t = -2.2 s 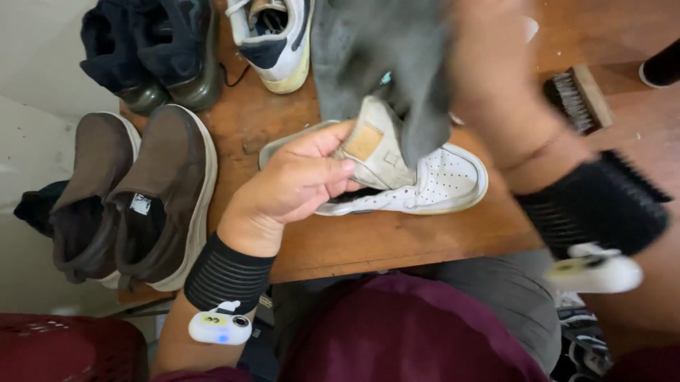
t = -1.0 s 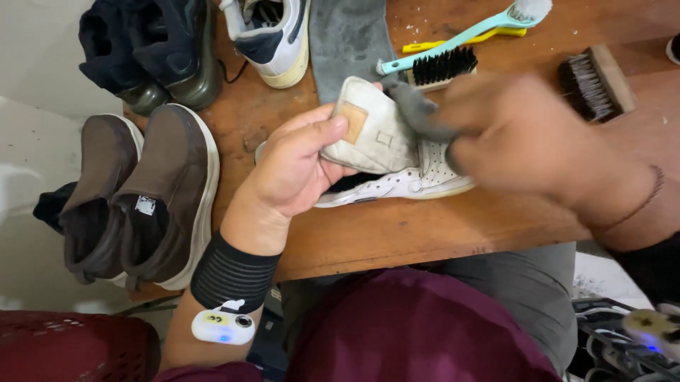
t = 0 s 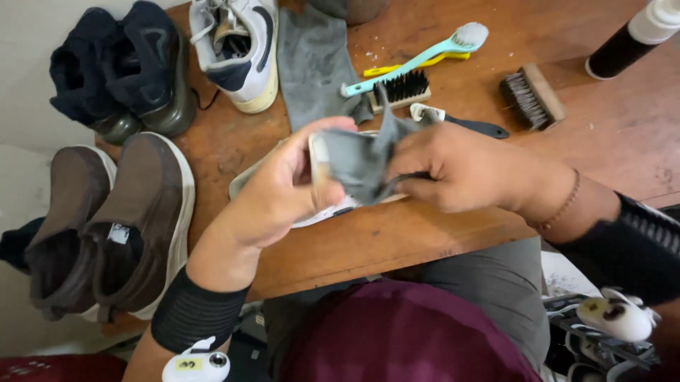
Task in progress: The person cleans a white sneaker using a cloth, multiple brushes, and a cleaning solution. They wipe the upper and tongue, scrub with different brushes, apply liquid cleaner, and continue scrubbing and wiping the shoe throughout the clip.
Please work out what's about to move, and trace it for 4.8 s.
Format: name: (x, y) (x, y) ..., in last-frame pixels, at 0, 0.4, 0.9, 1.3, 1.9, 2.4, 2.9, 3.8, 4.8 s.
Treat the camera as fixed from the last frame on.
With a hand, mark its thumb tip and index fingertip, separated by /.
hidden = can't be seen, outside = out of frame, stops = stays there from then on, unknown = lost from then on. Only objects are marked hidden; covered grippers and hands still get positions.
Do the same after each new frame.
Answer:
white laceless sneaker: (324, 207) (349, 173) (350, 169) (349, 166) (350, 169) (346, 171) (341, 174) (337, 185) (327, 171)
dark grey wiping cloth: (367, 159) (452, 168) (480, 161) stops
mint green long-handled brush: (418, 60) (418, 60) (415, 56) (416, 33) outside outside (396, 78) (404, 118) (403, 128)
left hand: (342, 194)/(351, 126) (329, 161)/(339, 134) (322, 147)/(342, 128) (322, 149)/(343, 131) (336, 158)/(334, 146) (334, 152)/(322, 165) (308, 134)/(335, 156) (309, 140)/(335, 155) (308, 139)/(326, 150)
right hand: (396, 186)/(382, 195) (476, 196)/(471, 196) (479, 58)/(450, 41) (450, 31)/(462, 35) (492, 7)/(501, 13) outside (435, 99)/(392, 105) (378, 132)/(387, 137) (397, 158)/(378, 156)

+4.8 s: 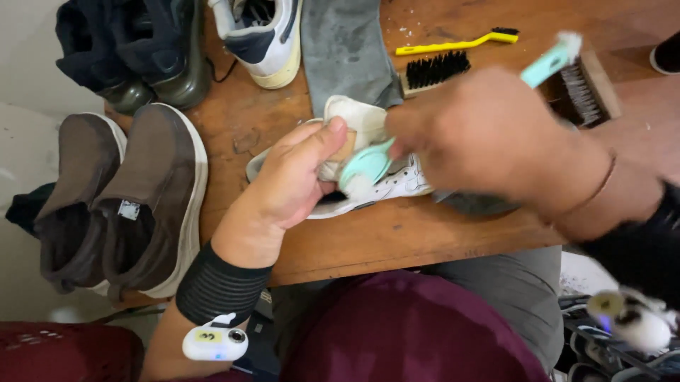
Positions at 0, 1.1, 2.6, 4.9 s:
white laceless sneaker: (356, 159) (369, 158) (345, 160) (376, 166)
mint green long-handled brush: (457, 119) (459, 113) (418, 113) (532, 138)
left hand: (338, 123)/(356, 135) (335, 113)/(368, 120) (323, 119)/(346, 131) (353, 157)/(376, 143)
right hand: (435, 150)/(414, 146) (492, 111)/(470, 119) (381, 145)/(431, 149) unknown

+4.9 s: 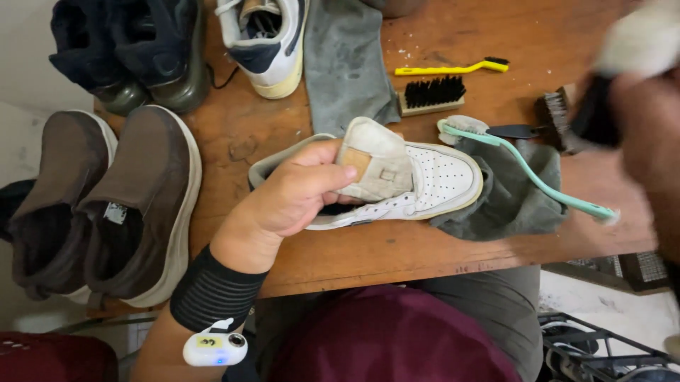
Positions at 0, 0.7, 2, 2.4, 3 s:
white laceless sneaker: (377, 183) (359, 185) (369, 187) (377, 181) (380, 180)
dark cleaner bottle with white pump: hidden (406, 158) (416, 150) (529, 114) outside

